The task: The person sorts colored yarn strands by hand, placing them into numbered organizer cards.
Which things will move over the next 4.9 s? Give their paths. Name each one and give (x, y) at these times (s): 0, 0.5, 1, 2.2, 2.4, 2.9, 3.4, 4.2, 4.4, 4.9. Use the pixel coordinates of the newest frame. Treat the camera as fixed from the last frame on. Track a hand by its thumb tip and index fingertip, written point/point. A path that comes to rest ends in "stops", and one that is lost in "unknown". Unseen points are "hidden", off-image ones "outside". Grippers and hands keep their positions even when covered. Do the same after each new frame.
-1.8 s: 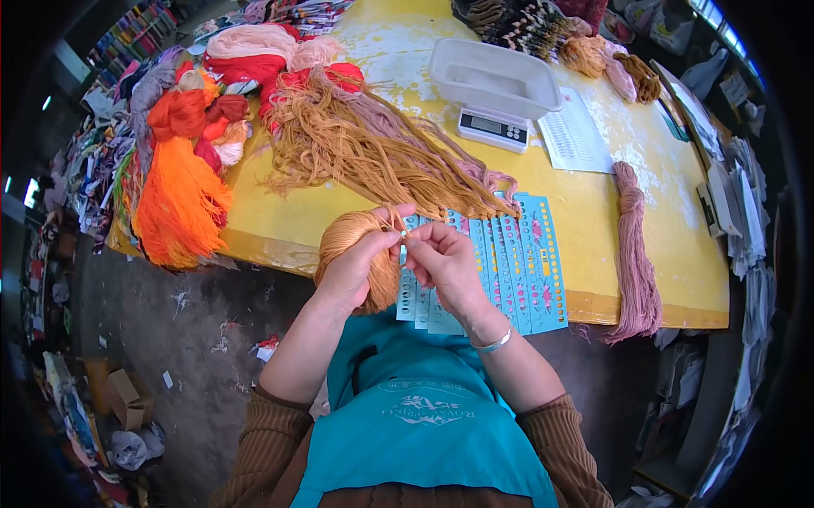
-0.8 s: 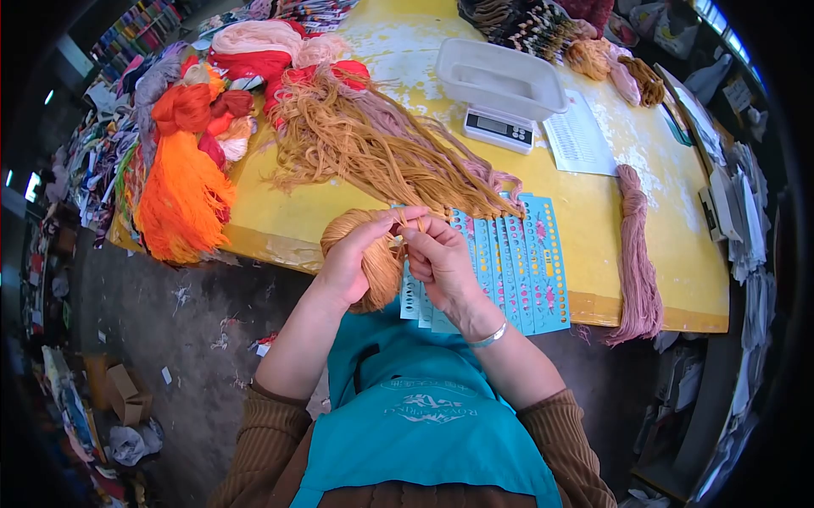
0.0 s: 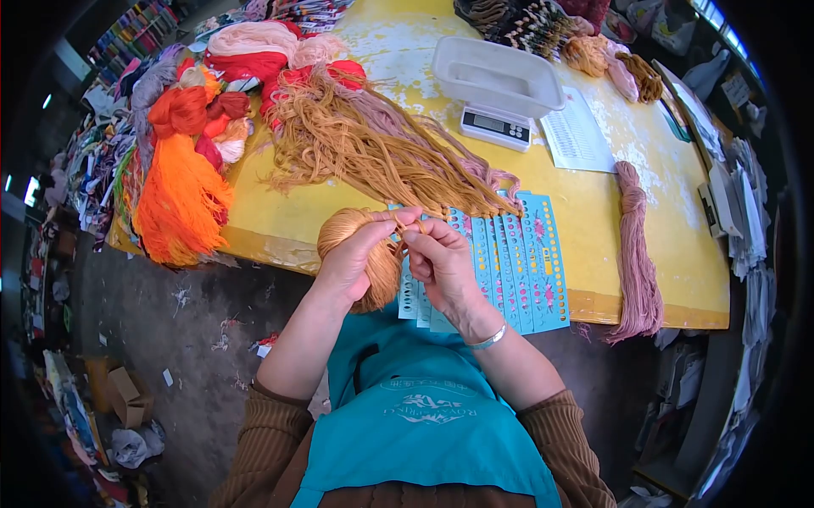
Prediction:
golden-orange yarn skein: (360, 251) (360, 251) (359, 251) (359, 251) (361, 251) (363, 254) (362, 255) (290, 278) (255, 285) (195, 288)
thin bunch of golden-orange yarn strands: hidden hidden hidden hidden hidden hidden hidden (365, 238) (399, 231) (678, 218)
left hand: (389, 223)/(412, 215) (388, 224)/(412, 216) (384, 222)/(409, 218) (382, 217)/(408, 221) (382, 214)/(414, 213) (389, 223)/(422, 219) (386, 221)/(420, 214) (224, 218)/(228, 238) (159, 258)/(160, 277) (128, 252)/(134, 261)
right hand: (411, 233)/(412, 236) (415, 231)/(417, 232) (422, 226)/(424, 232) (415, 231)/(414, 233) (406, 236)/(407, 236) (396, 243)/(398, 241) (411, 233)/(414, 235) (416, 214)/(413, 228) (495, 145)/(498, 164) (749, 176)/(747, 169)

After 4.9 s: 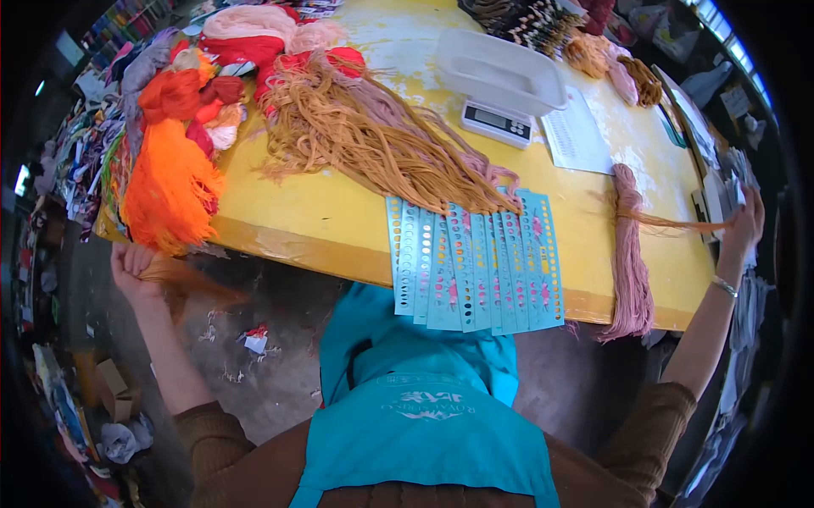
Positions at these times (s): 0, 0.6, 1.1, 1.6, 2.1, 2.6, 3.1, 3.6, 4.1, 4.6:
golden-orange yarn skein: (184, 282) (406, 236) (408, 229) (412, 234) (408, 234) (409, 231) (391, 229) (409, 228) (409, 232) (330, 231)
thin bunch of golden-orange yarn strands: (674, 224) (572, 225) (565, 220) (560, 224) (560, 225) (560, 226) (559, 227) (561, 225) (551, 228) (423, 218)
blue punched organizer card: hidden hidden (509, 277) (508, 282) (489, 281) (492, 282) (482, 280) stops
left hand: (115, 244)/(121, 254) (469, 238)/(472, 227) (472, 213)/(470, 220) (476, 221)/(476, 221) (469, 231)/(465, 219) (467, 217)/(468, 218) (441, 211)/(440, 213) (466, 206)/(468, 228) (455, 206)/(450, 212) (375, 197)/(376, 198)
right hand: (747, 190)/(745, 182) (487, 252)/(477, 192) (485, 221)/(484, 213) (489, 213)/(487, 212) (487, 215)/(486, 212) (478, 221)/(480, 215) (472, 224)/(475, 219) (469, 212)/(477, 211) (468, 209)/(474, 212) (470, 230)/(473, 218)

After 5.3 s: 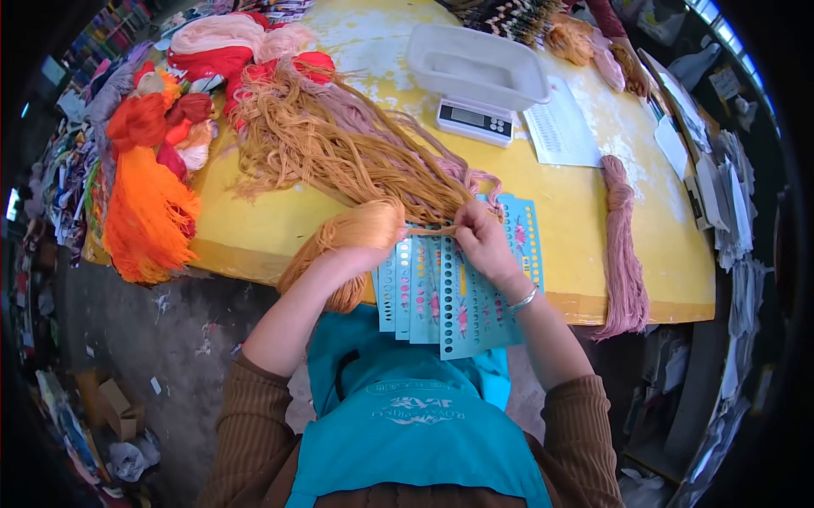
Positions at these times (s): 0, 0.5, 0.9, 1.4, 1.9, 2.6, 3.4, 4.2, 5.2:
golden-orange yarn skein: (346, 241) (258, 214) (254, 212) (324, 275) (334, 277) stops
thin bunch of golden-orange yarn strands: (426, 231) (356, 176) (347, 164) hidden hidden hidden hidden hidden hidden
left hand: (399, 231)/(393, 224) (273, 114)/(274, 116) (238, 102)/(259, 96) (367, 242)/(410, 225) (373, 254)/(393, 236) (377, 257)/(386, 227) stops
right hand: (456, 229)/(460, 225) (439, 243)/(452, 223) (439, 245)/(452, 224) (375, 268)/(374, 266) (414, 246)/(414, 252) (400, 259)/(399, 262) (404, 254)/(402, 261) (405, 253)/(403, 257) (393, 263)/(396, 268)

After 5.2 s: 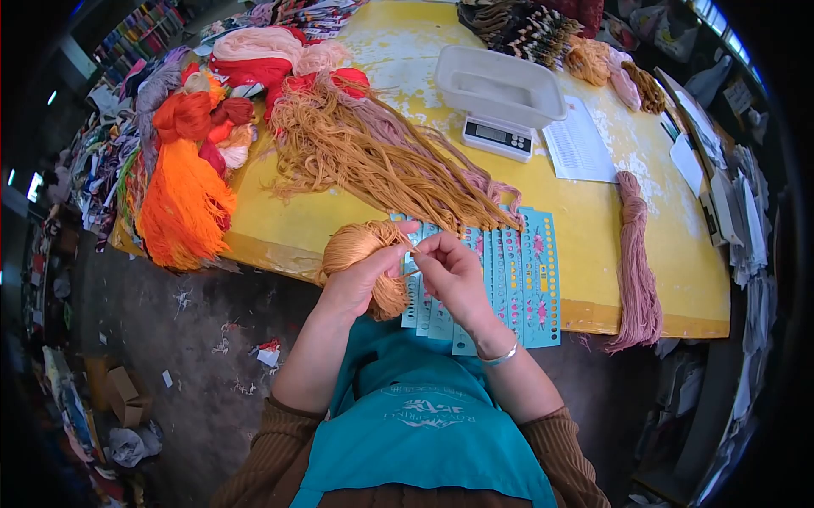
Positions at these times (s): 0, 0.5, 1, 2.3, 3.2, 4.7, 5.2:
golden-orange yarn skein: (365, 260) (369, 266) (368, 268) (368, 264) (363, 262) (228, 278) (426, 250)
thin bunch of golden-orange yarn strands: hidden hidden hidden (425, 243) (422, 242) hidden (582, 249)
left hand: (402, 245)/(412, 227) (380, 230)/(420, 226) (383, 236)/(427, 233) (390, 240)/(418, 227) (395, 255)/(410, 226) (272, 218)/(303, 186) (491, 240)/(483, 245)
right hand: (419, 254)/(421, 259) (448, 241)/(432, 241) (408, 258)/(410, 257) (414, 255)/(418, 256) (411, 252)/(416, 254) (595, 218)/(591, 201) (496, 260)/(490, 233)

